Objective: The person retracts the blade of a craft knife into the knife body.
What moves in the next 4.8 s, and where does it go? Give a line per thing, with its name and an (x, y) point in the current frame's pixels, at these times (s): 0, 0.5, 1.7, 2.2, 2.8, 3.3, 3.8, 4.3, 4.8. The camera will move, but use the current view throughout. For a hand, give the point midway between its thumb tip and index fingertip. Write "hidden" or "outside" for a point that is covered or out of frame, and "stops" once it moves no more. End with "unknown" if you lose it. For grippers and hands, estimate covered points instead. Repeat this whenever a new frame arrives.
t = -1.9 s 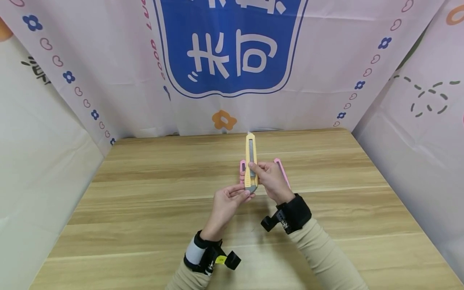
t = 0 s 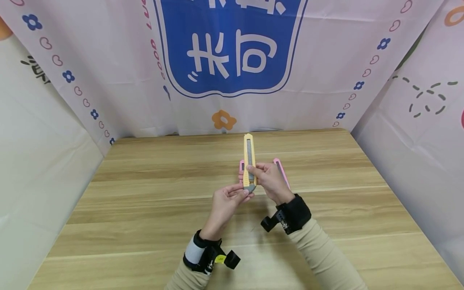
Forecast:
yellow craft knife: (249, 162) (248, 161) (248, 162) (249, 161) (251, 161) (263, 161) (291, 167) (312, 172) (318, 174)
right hand: (239, 165) (239, 165) (239, 167) (240, 167) (239, 170) (256, 170) (283, 174) (308, 180) (314, 182)

